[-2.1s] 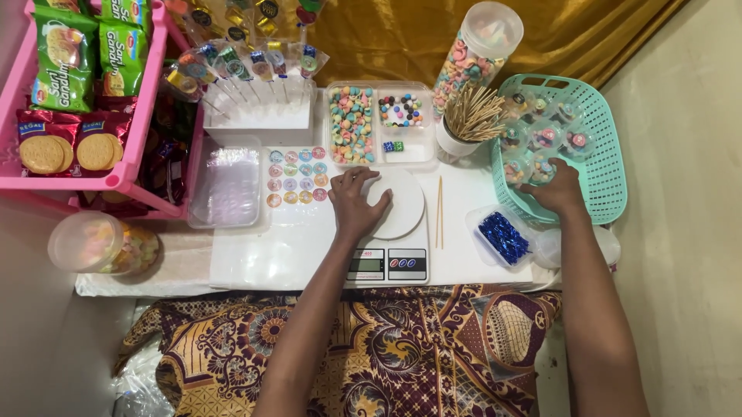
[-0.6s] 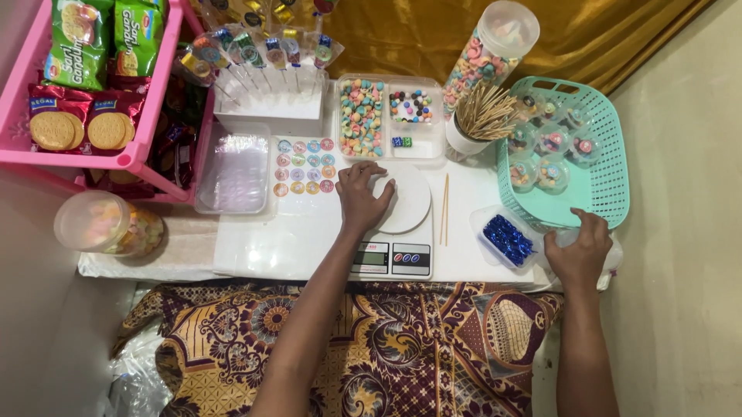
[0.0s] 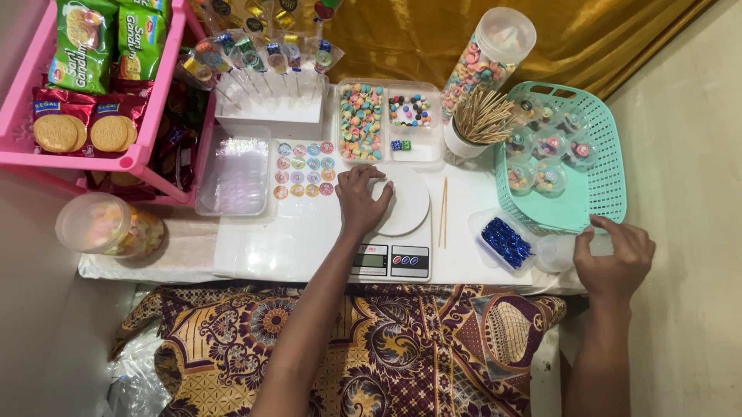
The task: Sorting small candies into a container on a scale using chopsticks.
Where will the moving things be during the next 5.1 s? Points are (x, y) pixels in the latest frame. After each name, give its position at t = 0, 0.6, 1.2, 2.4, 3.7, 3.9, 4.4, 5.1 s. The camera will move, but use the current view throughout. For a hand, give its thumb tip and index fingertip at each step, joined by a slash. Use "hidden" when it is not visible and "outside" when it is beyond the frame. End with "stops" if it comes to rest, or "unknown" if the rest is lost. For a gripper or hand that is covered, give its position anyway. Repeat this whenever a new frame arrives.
clear plastic cup with hinged lid: (598, 242) (458, 200) (386, 188) (386, 187) (388, 182) stops
pair of thin wooden chopsticks: (443, 212) (443, 212) (443, 212) (443, 212) (443, 212) (443, 211) (443, 210) (459, 169)
left hand: (390, 187)/(383, 180) (401, 198)/(394, 185) (403, 207)/(390, 175) (404, 205)/(382, 174) stops
right hand: (592, 232)/(595, 218) (491, 183)/(474, 185) (430, 167)/(418, 166) (407, 176)/(412, 168) (410, 172)/(415, 158) (425, 179)/(432, 163) (442, 193)/(449, 197) (459, 172)/(460, 166)

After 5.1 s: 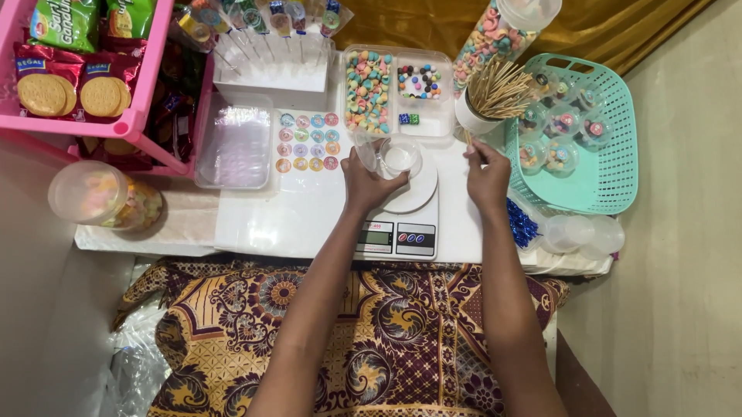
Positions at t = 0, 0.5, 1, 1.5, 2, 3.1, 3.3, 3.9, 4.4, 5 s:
pair of thin wooden chopsticks: (471, 146) (468, 156) (466, 161) (465, 140) (387, 104) (403, 101) (418, 104) (434, 145) (459, 161) (447, 177)
small pale yellow-green candy: hidden hidden hidden hidden hidden (375, 121) (380, 119) (391, 155) (389, 161) (391, 161)
right hand: (470, 149)/(471, 143) (480, 145)/(484, 141) (474, 154)/(477, 145) (477, 119)/(479, 114) (392, 92)/(391, 90) (417, 93)/(417, 93) (444, 93)/(443, 91) (456, 138)/(456, 136) (491, 161)/(491, 159) (475, 170)/(475, 169)

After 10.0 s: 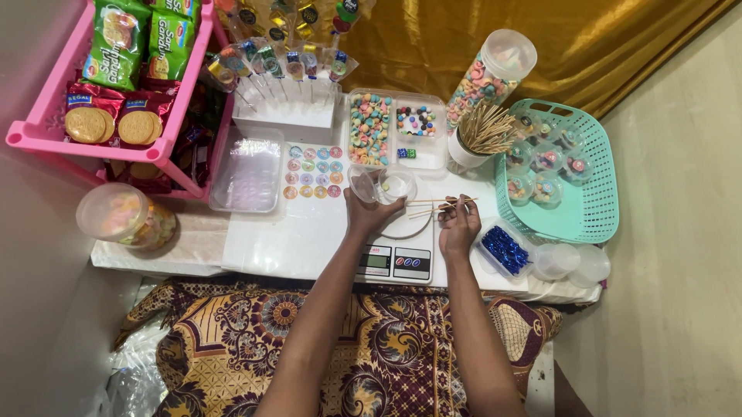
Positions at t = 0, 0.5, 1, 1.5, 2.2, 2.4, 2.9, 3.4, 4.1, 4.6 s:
pair of thin wooden chopsticks: (438, 204) (441, 203) (439, 203) (437, 206) (440, 204) (444, 191) (442, 187) (434, 200) (439, 200) (454, 203)
right hand: (464, 198)/(464, 196) (471, 198)/(470, 196) (465, 198)/(465, 197) (464, 198)/(462, 199) (466, 198)/(465, 197) (468, 179)/(468, 179) (454, 171)/(458, 170) (442, 183)/(443, 183) (444, 195)/(442, 196) (458, 197)/(455, 200)

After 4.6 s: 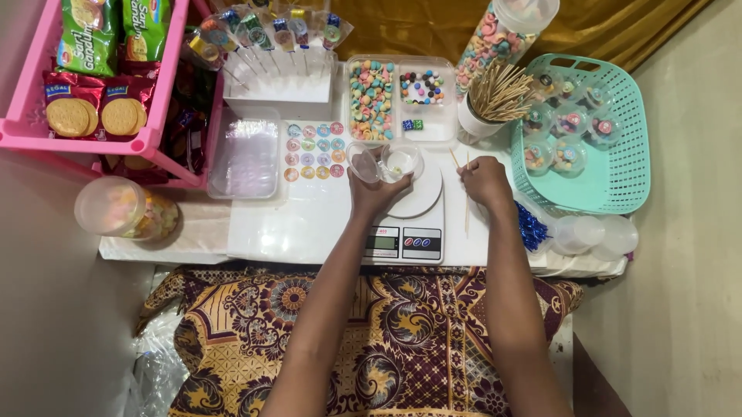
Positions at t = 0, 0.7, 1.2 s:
pair of thin wooden chopsticks: (465, 180) (469, 153) (472, 146)
right hand: (469, 173)/(466, 176) (473, 141)/(476, 134) (479, 135)/(483, 129)

